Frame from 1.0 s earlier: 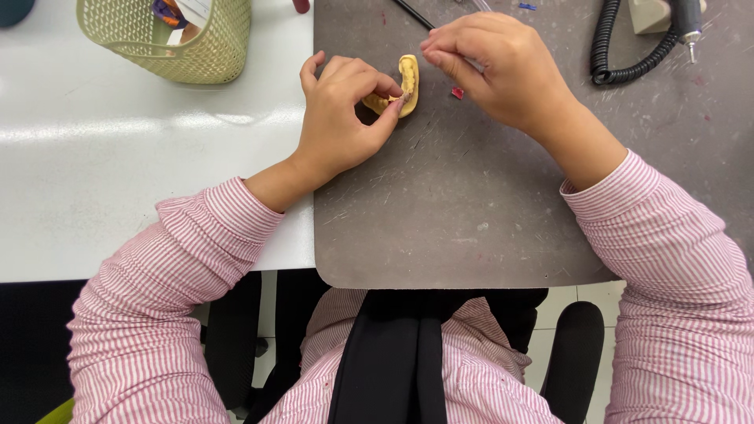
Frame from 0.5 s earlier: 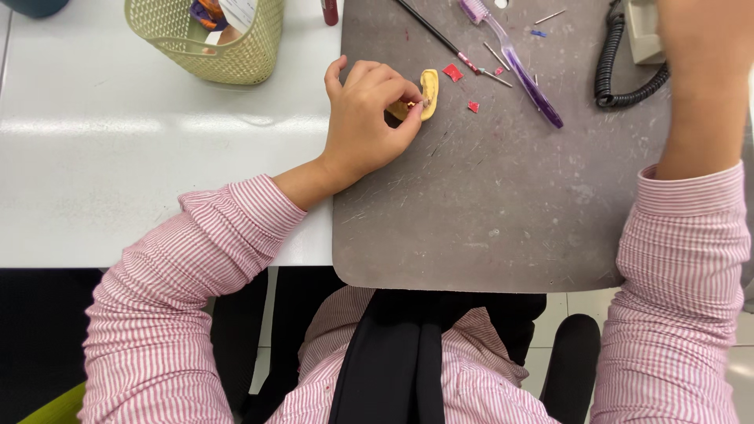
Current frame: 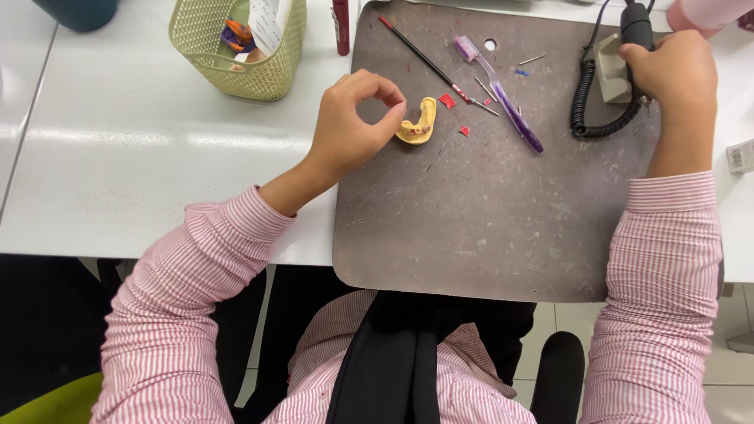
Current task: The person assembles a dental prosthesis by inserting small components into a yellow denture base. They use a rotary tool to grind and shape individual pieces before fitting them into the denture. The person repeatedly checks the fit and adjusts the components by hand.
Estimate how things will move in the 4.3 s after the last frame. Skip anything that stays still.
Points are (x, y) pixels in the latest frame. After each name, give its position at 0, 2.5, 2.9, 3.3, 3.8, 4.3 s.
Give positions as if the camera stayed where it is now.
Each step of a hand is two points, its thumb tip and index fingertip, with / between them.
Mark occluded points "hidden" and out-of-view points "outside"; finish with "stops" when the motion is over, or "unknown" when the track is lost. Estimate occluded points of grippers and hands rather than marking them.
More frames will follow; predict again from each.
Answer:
black rotary handpiece: (637, 41) hidden (740, 127) (643, 303) (527, 300) (501, 292)
small metal-lined dental crown: hidden (351, 136) (374, 171) (418, 201) (445, 217) (442, 217)
left hand: (400, 109)/(397, 105) (347, 140)/(351, 133) (357, 168)/(363, 162) (412, 206)/(419, 199) (437, 221)/(442, 215) (434, 221)/(437, 219)

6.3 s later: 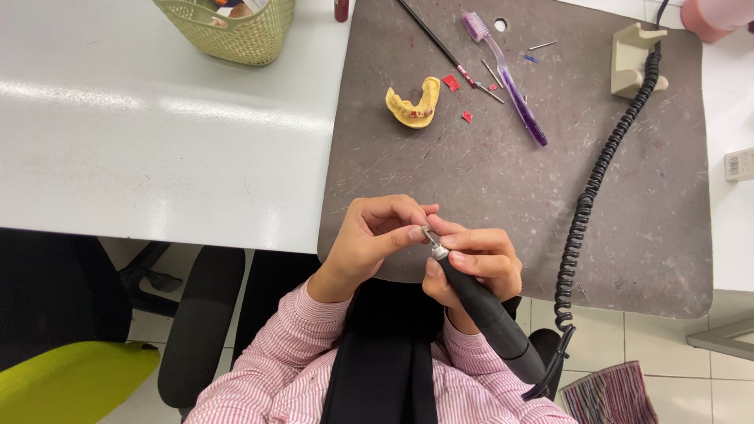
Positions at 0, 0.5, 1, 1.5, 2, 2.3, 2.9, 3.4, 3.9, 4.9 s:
black rotary handpiece: (487, 313) (495, 310) (497, 307) (501, 302) (501, 303) (504, 300) (496, 310) (497, 309) (495, 311) (534, 298)
small metal-lined dental crown: (424, 230) (426, 226) (424, 224) (426, 221) (425, 222) (429, 221) (427, 228) (429, 226) (430, 228) (419, 182)
left hand: (421, 234)/(426, 232) (422, 230)/(424, 228) (422, 229)/(423, 227) (421, 228)/(420, 223) (423, 229)/(421, 224) (423, 228)/(423, 224) (427, 230)/(429, 234) (430, 230)/(431, 233) (430, 231)/(432, 233) (418, 152)/(416, 150)
right hand: (429, 253)/(457, 253) (433, 247)/(460, 244) (434, 247)/(460, 242) (434, 243)/(458, 238) (436, 245)/(459, 237) (438, 241)/(464, 234) (435, 250)/(463, 246) (437, 250)/(465, 245) (438, 249)/(466, 247) (499, 246)/(524, 238)

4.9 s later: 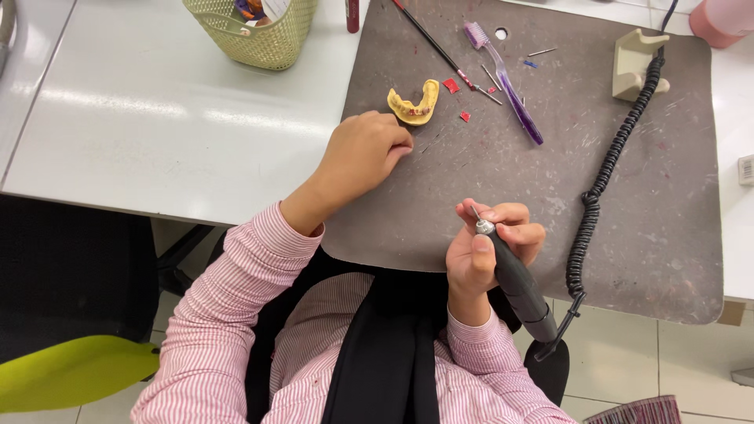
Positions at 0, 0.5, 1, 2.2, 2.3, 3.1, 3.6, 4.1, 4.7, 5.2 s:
black rotary handpiece: (517, 283) (516, 286) (511, 285) (485, 295) (481, 296) (488, 295) (486, 299) (480, 304) stops
small metal-lined dental crown: (410, 177) (407, 160) stops
small pale dental crown: hidden hidden hidden (409, 215) (410, 215) (420, 224) (412, 226) (417, 243) stops
left hand: (409, 149)/(407, 147) (423, 117)/(416, 102) (418, 111)/(413, 110) (403, 220)/(404, 209) (403, 221)/(404, 210) (415, 231)/(416, 220) (410, 232)/(412, 219) (419, 253)/(410, 242) (418, 245)/(411, 239) (418, 243)/(411, 237)
right hand: (483, 232)/(507, 226) (478, 234)/(499, 229) (475, 234)/(496, 227) (430, 242)/(455, 236) (427, 244)/(453, 237) (437, 249)/(460, 242) (429, 251)/(455, 244) (430, 257)/(458, 253) (425, 253)/(450, 248) (426, 254)/(447, 248)

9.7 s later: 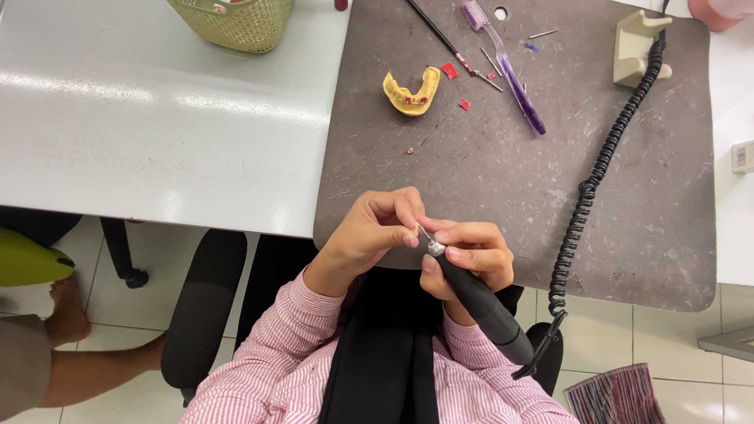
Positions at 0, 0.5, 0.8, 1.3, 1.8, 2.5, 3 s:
black rotary handpiece: (482, 305) (479, 307) (483, 306) (496, 299) (502, 297) (540, 230) (476, 229)
small pale dental crown: (416, 231) (414, 232) (415, 231) (421, 214) (409, 206) hidden hidden
left hand: (416, 241)/(412, 233) (416, 243)/(407, 233) (416, 241)/(408, 232) (416, 215)/(430, 216) (402, 209)/(407, 201) (360, 188)/(359, 180) (351, 178)/(350, 171)
right hand: (426, 250)/(454, 246) (420, 254)/(447, 252) (422, 253)/(449, 250) (448, 247)/(478, 244) (461, 242)/(486, 236) (538, 203)/(528, 223) (455, 195)/(452, 207)

